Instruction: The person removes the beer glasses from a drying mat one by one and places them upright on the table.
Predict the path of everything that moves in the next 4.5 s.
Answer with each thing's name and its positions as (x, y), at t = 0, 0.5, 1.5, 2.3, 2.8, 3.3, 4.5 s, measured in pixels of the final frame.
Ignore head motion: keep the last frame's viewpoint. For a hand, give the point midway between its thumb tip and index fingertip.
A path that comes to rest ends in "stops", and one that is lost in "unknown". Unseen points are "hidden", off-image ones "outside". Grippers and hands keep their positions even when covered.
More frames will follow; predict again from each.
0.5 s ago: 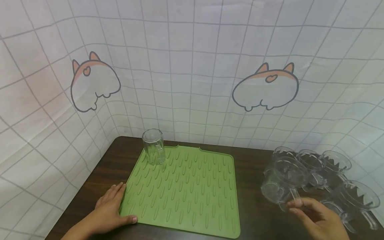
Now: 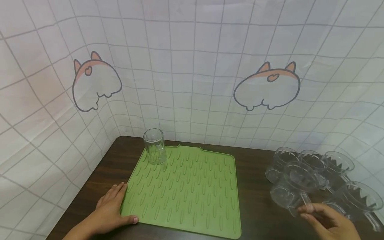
clear beer mug with handle: (293, 187) (301, 191) (319, 196) (324, 204) stops
right hand: (297, 209) (308, 211) (325, 215) (325, 218) unknown

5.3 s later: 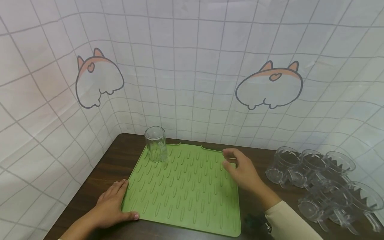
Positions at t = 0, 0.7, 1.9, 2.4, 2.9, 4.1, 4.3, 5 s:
clear beer mug with handle: (156, 144) (156, 144) (156, 144) (156, 144) (156, 144) (158, 145) (157, 147) (165, 150)
right hand: (221, 155) (202, 151) (177, 152) (172, 152) (168, 151) (164, 155) (163, 157) (170, 161)

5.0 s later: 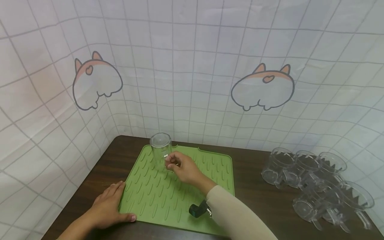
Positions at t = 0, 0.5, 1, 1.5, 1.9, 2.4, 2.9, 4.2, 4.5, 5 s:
clear beer mug with handle: (162, 151) (170, 153) (181, 156) (194, 158) (199, 159) (207, 160) (209, 160) stops
right hand: (168, 162) (176, 166) (186, 169) (198, 172) (204, 173) (210, 175) (213, 177) stops

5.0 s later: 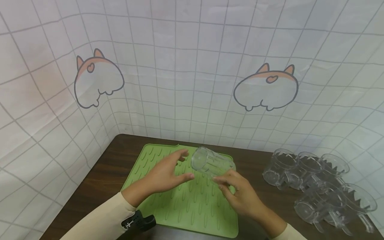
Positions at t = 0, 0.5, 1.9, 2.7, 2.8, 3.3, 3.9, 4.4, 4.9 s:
left hand: (191, 160) (197, 159) (196, 158) (195, 157) (195, 156) (195, 158) (195, 161) (197, 164) (199, 168)
right hand: (214, 181) (212, 181) (214, 178) (222, 174) (221, 176) (221, 176) (223, 174) (222, 173) (218, 174)

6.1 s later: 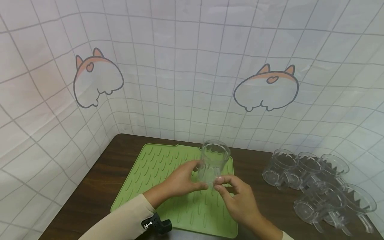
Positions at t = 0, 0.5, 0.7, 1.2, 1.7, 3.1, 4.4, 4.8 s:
clear beer mug with handle: (212, 163) (223, 165) (227, 165) (241, 170) (255, 175) (282, 191) (292, 197) (293, 199)
left hand: (204, 171) (201, 169) (198, 168) (190, 170) (184, 170) stops
right hand: (214, 183) (222, 185) (227, 185) (242, 191) (258, 198) (286, 210) (297, 214) (298, 216)

